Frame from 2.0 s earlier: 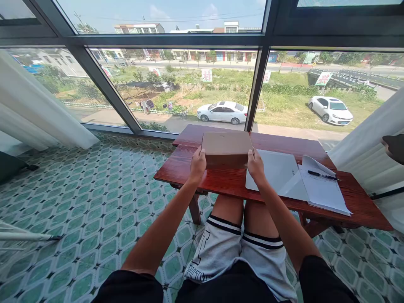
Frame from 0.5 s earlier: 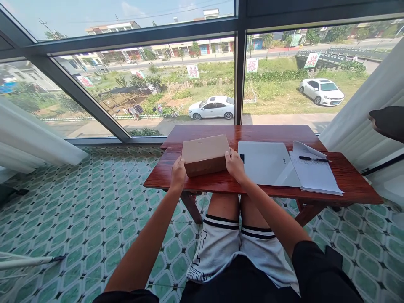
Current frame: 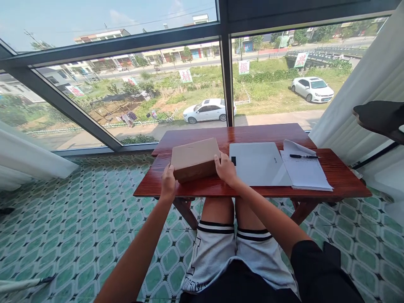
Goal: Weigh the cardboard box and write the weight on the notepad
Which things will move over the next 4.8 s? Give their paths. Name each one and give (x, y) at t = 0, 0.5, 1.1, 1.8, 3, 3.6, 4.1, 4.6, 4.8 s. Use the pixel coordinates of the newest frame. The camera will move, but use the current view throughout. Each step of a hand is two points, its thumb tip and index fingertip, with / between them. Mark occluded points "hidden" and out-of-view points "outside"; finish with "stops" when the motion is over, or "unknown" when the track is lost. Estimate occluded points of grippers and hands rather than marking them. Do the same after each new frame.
black pen: (303, 157) (303, 157) (303, 157) (303, 157) (299, 155) (299, 154) (319, 158) (330, 157) (334, 156)
right hand: (217, 156)/(217, 152) (221, 154)/(224, 149) (262, 147)/(259, 148) (308, 158)/(306, 153) (308, 156)/(307, 155) (310, 155)/(308, 155) (317, 152)/(318, 154) unknown

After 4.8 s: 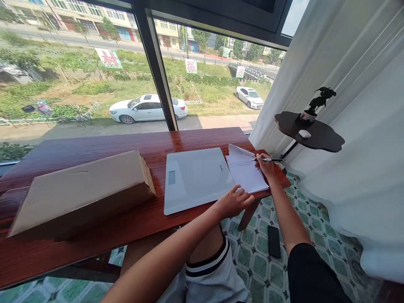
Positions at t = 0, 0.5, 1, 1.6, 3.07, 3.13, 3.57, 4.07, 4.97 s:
black pen: (268, 159) (266, 160) (266, 160) (265, 160) (265, 160) (265, 159) (267, 159) (270, 163) (247, 159)

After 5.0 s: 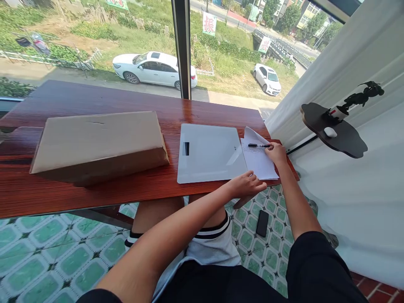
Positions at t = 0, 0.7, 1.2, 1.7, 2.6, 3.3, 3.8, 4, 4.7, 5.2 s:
brown cardboard box: (101, 147) (101, 147) (101, 147) (101, 147) (101, 147) (101, 147) (101, 147) (101, 147) (111, 146) (111, 146)
left hand: (256, 187)/(262, 185) (256, 189)/(263, 187) (250, 195)/(259, 198) (179, 189)/(190, 188) (143, 187)/(136, 195) (140, 188)/(135, 195) (55, 196)/(65, 200) (1, 186)/outside (49, 163)/(62, 150) (47, 164)/(61, 149)
right hand: (267, 150)/(266, 145) (256, 148)/(255, 154) (256, 148)/(254, 154) (254, 149)/(253, 154) (255, 151)/(255, 154) (258, 149)/(257, 154) (224, 138)/(227, 147) (194, 138)/(197, 142) (159, 146)/(161, 141) (160, 145)/(158, 141)

